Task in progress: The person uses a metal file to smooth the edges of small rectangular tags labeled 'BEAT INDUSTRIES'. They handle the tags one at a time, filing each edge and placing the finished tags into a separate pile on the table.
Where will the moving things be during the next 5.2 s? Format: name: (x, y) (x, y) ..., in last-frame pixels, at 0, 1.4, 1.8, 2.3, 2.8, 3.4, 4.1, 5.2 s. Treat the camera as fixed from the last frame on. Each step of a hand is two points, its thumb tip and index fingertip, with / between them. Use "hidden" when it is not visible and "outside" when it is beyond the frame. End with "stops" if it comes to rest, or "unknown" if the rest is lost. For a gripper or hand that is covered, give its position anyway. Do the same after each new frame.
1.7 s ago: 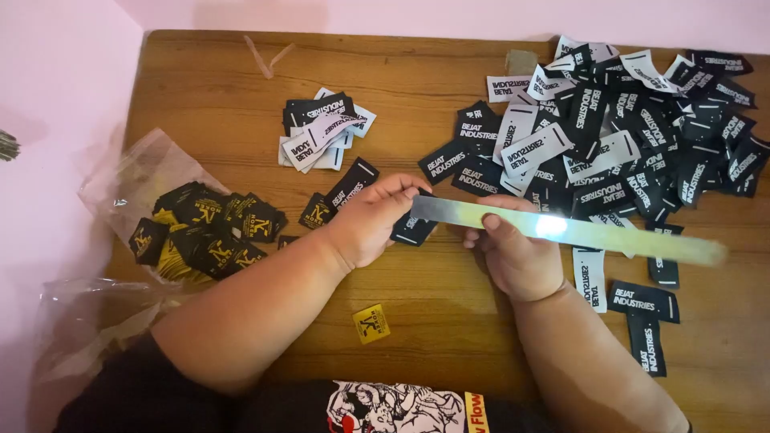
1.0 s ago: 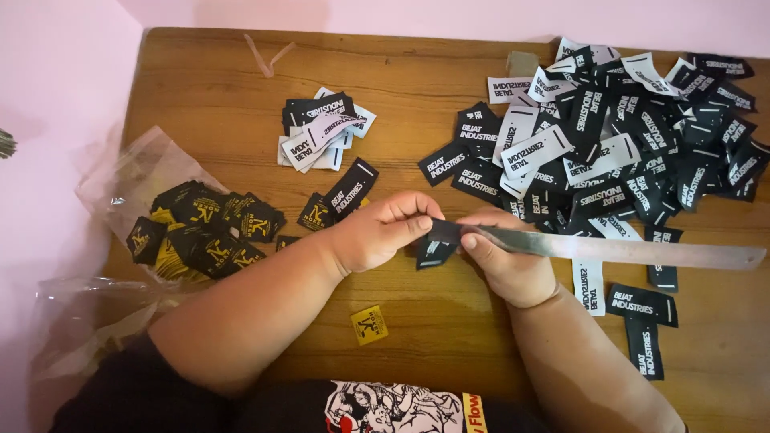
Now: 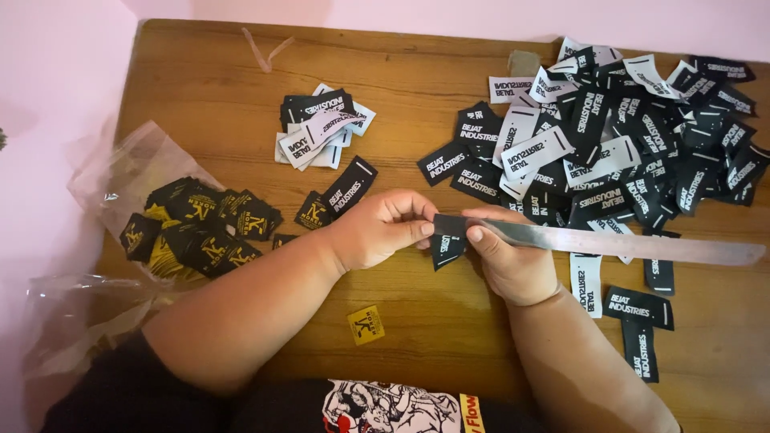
steel ruler: (599, 242) (597, 237) (594, 238) (594, 240) (579, 242) (575, 240) stops
black Bejat Industries tag: (448, 244) (443, 240) (441, 241) (445, 243) (445, 215) (459, 212) (456, 224) (452, 222)
left hand: (431, 229)/(437, 225) (425, 224)/(433, 214) (425, 226)/(435, 215) (433, 239)/(436, 225) (427, 228)/(422, 210) (430, 226)/(430, 217) (426, 216)/(429, 207) (420, 210)/(426, 190)
right hand: (463, 231)/(463, 216) (458, 230)/(465, 216) (458, 228)/(463, 216) (448, 242)/(453, 212) (456, 223)/(449, 240) (469, 226)/(473, 207) (462, 224)/(472, 212) (479, 230)/(482, 217)

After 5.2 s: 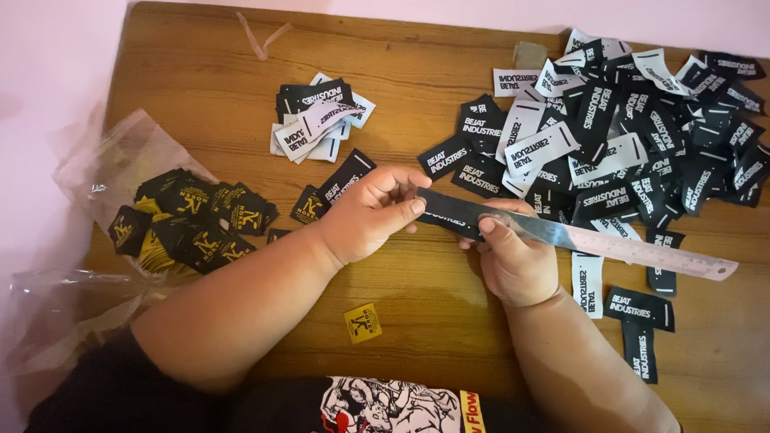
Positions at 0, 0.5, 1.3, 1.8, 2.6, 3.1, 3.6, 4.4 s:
steel ruler: (576, 238) (576, 239) (576, 239) (577, 240) (576, 238) (576, 239) (596, 233) (615, 301)
black Bejat Industries tag: (452, 219) (452, 219) (452, 219) (452, 219) (452, 218) (451, 220) (431, 217) (516, 149)
left hand: (420, 207)/(427, 186) (419, 205)/(423, 181) (421, 206)/(424, 189) (420, 206)/(421, 187) (421, 205)/(422, 190) (420, 207)/(421, 192) (428, 227)/(438, 207) (400, 183)/(408, 179)
right hand: (480, 227)/(483, 214) (478, 225)/(482, 212) (478, 226)/(483, 215) (478, 227)/(486, 213) (479, 228)/(486, 213) (478, 227)/(483, 214) (460, 236)/(460, 202) (537, 201)/(536, 188)

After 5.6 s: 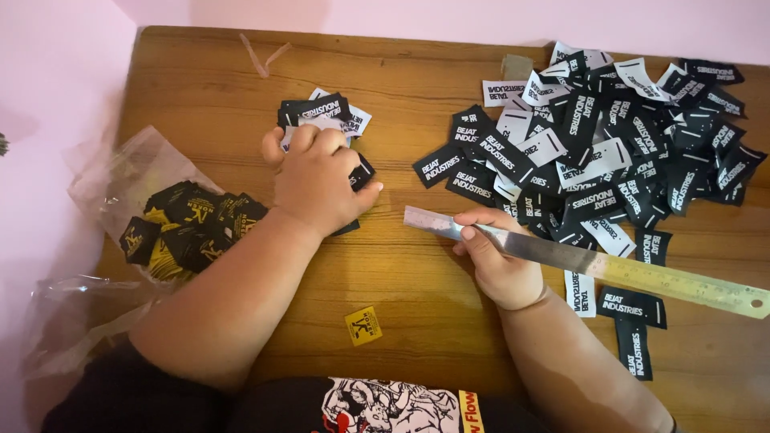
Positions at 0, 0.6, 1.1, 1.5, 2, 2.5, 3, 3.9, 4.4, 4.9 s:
steel ruler: (587, 261) (583, 262) (555, 236) (557, 237) (538, 293) (543, 292) (552, 287) (535, 292) (556, 293) (547, 299)
black Bejat Industries tag: hidden hidden hidden (392, 157) (395, 185) (411, 212) (419, 221) (412, 210) (390, 183) (401, 197)
black Bejat Industries tag: (357, 173) (398, 158) (437, 143) (427, 131) (427, 131) (427, 131) (404, 146) (399, 142) (373, 137) (376, 131)
black Bejat Industries tag: (439, 164) (439, 164) (439, 164) (439, 164) (439, 164) (445, 159) (423, 168) (426, 158) (467, 147) (429, 133)
white Bejat Industries tag: hidden hidden (394, 157) (385, 152) (376, 146) (355, 159) (363, 164) (349, 163) (315, 176) (319, 172)
left hand: (374, 178)/(351, 172) (348, 145)/(345, 146) (356, 150)/(365, 151) (389, 185)/(391, 179) (385, 188)/(381, 188) (397, 219)/(397, 214) (406, 223)/(404, 219) (396, 217)/(396, 209) (379, 194)/(371, 183) (394, 202)/(390, 191)
right hand: (463, 226)/(458, 219) (468, 225)/(462, 214) (492, 221)/(480, 212) (490, 217)/(480, 211) (481, 204)/(478, 177) (467, 201)/(462, 174) (476, 206)/(462, 181) (486, 198)/(477, 180) (518, 199)/(515, 172) (495, 224)/(485, 209)

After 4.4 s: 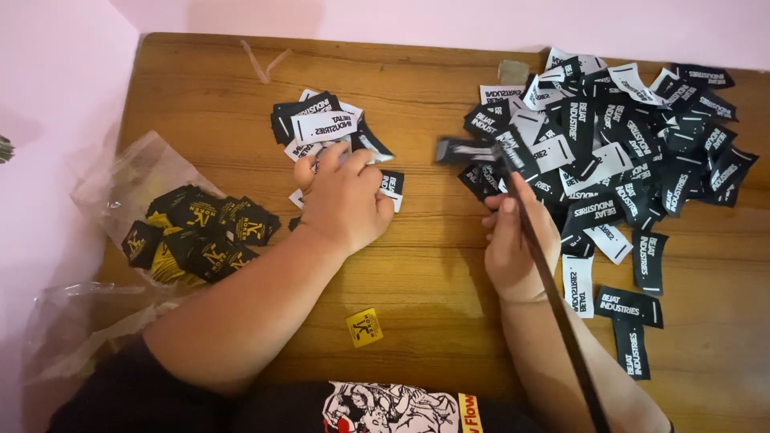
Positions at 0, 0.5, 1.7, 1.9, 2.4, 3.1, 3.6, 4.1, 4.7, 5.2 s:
steel ruler: (555, 295) (546, 301) (481, 208) (466, 214) (446, 231) (501, 200) (482, 182) (478, 196) (550, 181) (564, 203)
black Bejat Industries tag: (515, 154) (513, 158) (517, 162) (519, 162) (519, 162) (531, 157) (520, 156) stops
black Bejat Industries tag: (390, 188) (400, 202) (389, 194) (391, 191) (386, 187) (386, 182) (408, 188) (423, 224) (414, 223) (407, 225)
black Bejat Industries tag: (373, 142) (377, 136) (348, 130) stops
black Bejat Industries tag: (466, 152) (428, 138) (428, 138) (428, 138) (453, 130) hidden hidden hidden hidden hidden
left hand: (378, 198)/(371, 187) (394, 206)/(390, 196) (381, 199)/(376, 185) (384, 194)/(380, 184) (378, 191)/(371, 181) (378, 185)/(371, 181) (386, 194)/(388, 204) (394, 231)/(396, 235) (403, 215)/(413, 192) (388, 204)/(402, 188)
right hand: (516, 203)/(513, 176) (493, 226)/(484, 212) (467, 243)/(466, 205) (463, 243)/(446, 216) (456, 248)/(435, 235) (497, 220)/(494, 201) (477, 225)/(472, 218) (462, 215)/(453, 217) (467, 209)/(465, 208) (509, 207)/(507, 193)

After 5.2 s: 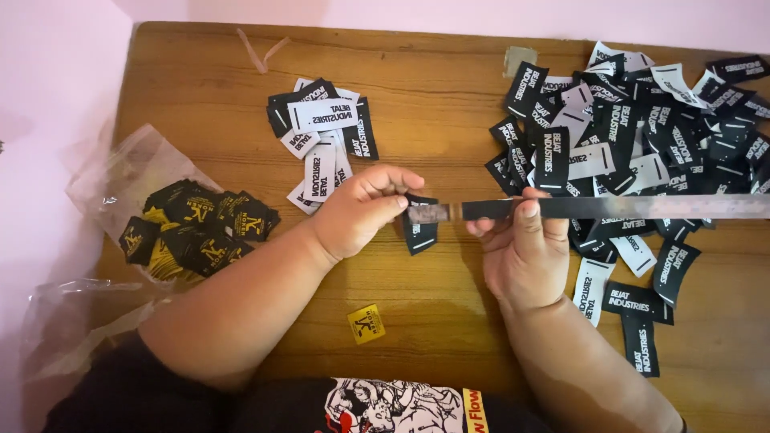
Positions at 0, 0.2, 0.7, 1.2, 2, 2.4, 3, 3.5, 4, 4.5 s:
steel ruler: (592, 208) (594, 206) (599, 258) (578, 258) (585, 253) (585, 253) (580, 249) (578, 247) (592, 255) (553, 252)
black Bejat Industries tag: (420, 225) (424, 217) (432, 237) (431, 245) (430, 242) (431, 241) (432, 242) (432, 242) (426, 258) (422, 220)
left hand: (400, 202)/(415, 184) (414, 213)/(422, 181) (421, 230)/(428, 199) (432, 237)/(438, 219) (423, 224)/(430, 215) (421, 224)/(429, 216) (423, 221)/(429, 214) (425, 221)/(430, 212) (426, 238)/(438, 229) (411, 191)/(403, 189)
right hand: (530, 209)/(529, 193) (532, 208)/(527, 193) (452, 240)/(456, 230) (454, 233)/(453, 230) (460, 227)/(452, 237) (460, 226)/(451, 230) (451, 225)/(447, 225) (450, 223)/(451, 220) (422, 252)/(425, 237) (453, 225)/(443, 210)

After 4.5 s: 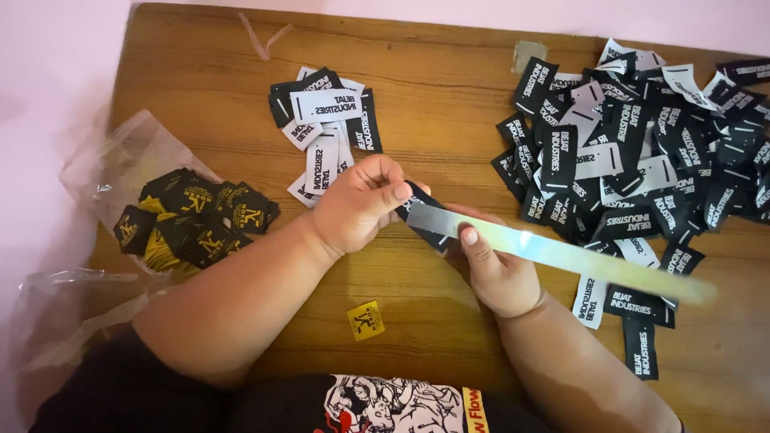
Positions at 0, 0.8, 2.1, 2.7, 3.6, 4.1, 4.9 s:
steel ruler: (561, 255) (586, 247) (576, 243) (584, 228) (575, 236) (581, 248) (590, 252)
black Bejat Industries tag: (427, 219) (455, 218) (453, 218) (465, 234) (436, 214) (448, 237) (437, 241)
left hand: (417, 188)/(408, 186) (423, 217)/(423, 209) (419, 200)/(418, 202) (425, 224)/(432, 211) (423, 198)/(429, 212) (434, 236)/(427, 245) (430, 225)/(430, 221)
right hand: (459, 225)/(448, 209) (457, 217)/(464, 213) (475, 216)/(477, 213) (465, 230)/(475, 222) (491, 228)/(500, 190) (469, 233)/(487, 193) (458, 232)/(452, 226)

